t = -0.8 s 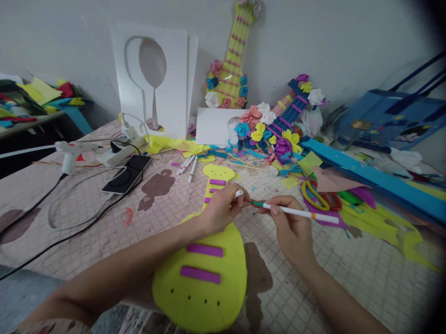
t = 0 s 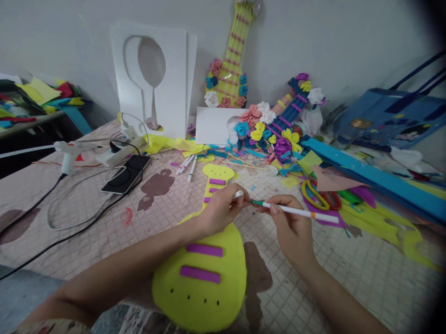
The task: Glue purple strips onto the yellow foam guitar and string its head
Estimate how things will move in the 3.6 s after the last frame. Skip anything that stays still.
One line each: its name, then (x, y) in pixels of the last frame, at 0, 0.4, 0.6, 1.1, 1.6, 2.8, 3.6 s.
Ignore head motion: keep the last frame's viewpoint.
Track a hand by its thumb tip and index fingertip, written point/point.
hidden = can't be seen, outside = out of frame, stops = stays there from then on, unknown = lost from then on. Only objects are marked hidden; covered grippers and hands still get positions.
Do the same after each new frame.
white marker with green tip: (295, 211) (296, 211) (295, 211) (294, 212) (296, 210) (333, 196) (311, 203)
left hand: (245, 202)/(237, 206) (246, 202)/(237, 206) (246, 203)/(237, 206) (245, 203)/(238, 206) (245, 202)/(237, 205) (260, 203)/(264, 201) (242, 203)/(238, 200)
right hand: (271, 205)/(268, 204) (271, 205)/(269, 204) (271, 206)/(269, 205) (270, 206)/(267, 206) (273, 204)/(270, 204) (310, 186)/(308, 189) (291, 192)/(284, 187)

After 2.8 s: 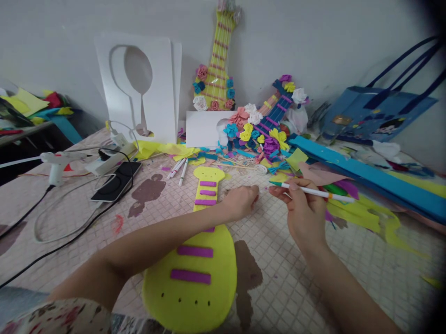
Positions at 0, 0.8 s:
white marker with green tip: (311, 191) (291, 199)
left hand: (249, 202)/(253, 200) (230, 203)/(225, 200)
right hand: (291, 183)/(289, 185) (273, 190)/(268, 186)

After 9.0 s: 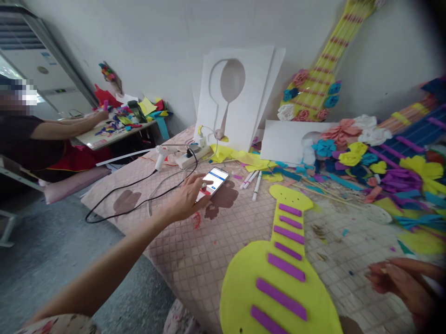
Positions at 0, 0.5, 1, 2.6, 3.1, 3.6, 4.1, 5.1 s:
white marker with green tip: hidden hidden hidden (431, 297) (435, 301) (439, 301) outside (420, 307)
white marker cap: hidden hidden (267, 208) hidden hidden hidden hidden (342, 260)
smartphone: (210, 186) (210, 186) (210, 186) (210, 186) (211, 187) (213, 182) (212, 178) (225, 183)
black power cord: (136, 207) (136, 207) (136, 207) (136, 200) (147, 193) stops
left hand: (209, 196)/(214, 184) (214, 203)/(218, 190) (273, 231)/(275, 216) (189, 166)/(190, 161) (215, 185)/(206, 175) (220, 183)/(214, 170) (227, 182)/(217, 170) (342, 264)/(346, 269)

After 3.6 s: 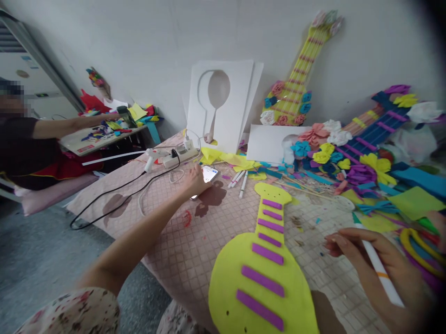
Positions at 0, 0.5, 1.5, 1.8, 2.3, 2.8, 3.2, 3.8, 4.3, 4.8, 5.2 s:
white marker with green tip: (378, 264) (382, 269) (363, 269) (416, 278) (406, 271) (399, 270) (400, 270) (399, 270) (399, 271) (401, 271) (403, 272)
white marker cap: hidden hidden (310, 241) (293, 220) (290, 220) (291, 223) stops
left hand: (210, 184)/(203, 172) (216, 182)/(206, 172) (310, 245)/(312, 248) (309, 238)/(297, 237) (310, 235)/(293, 235) (309, 236)/(295, 237) stops
right hand: (335, 239)/(339, 234) (341, 239)/(343, 236) (319, 248)/(328, 246) (373, 245)/(361, 229) (363, 251)/(350, 249) (351, 249)/(346, 249) stops

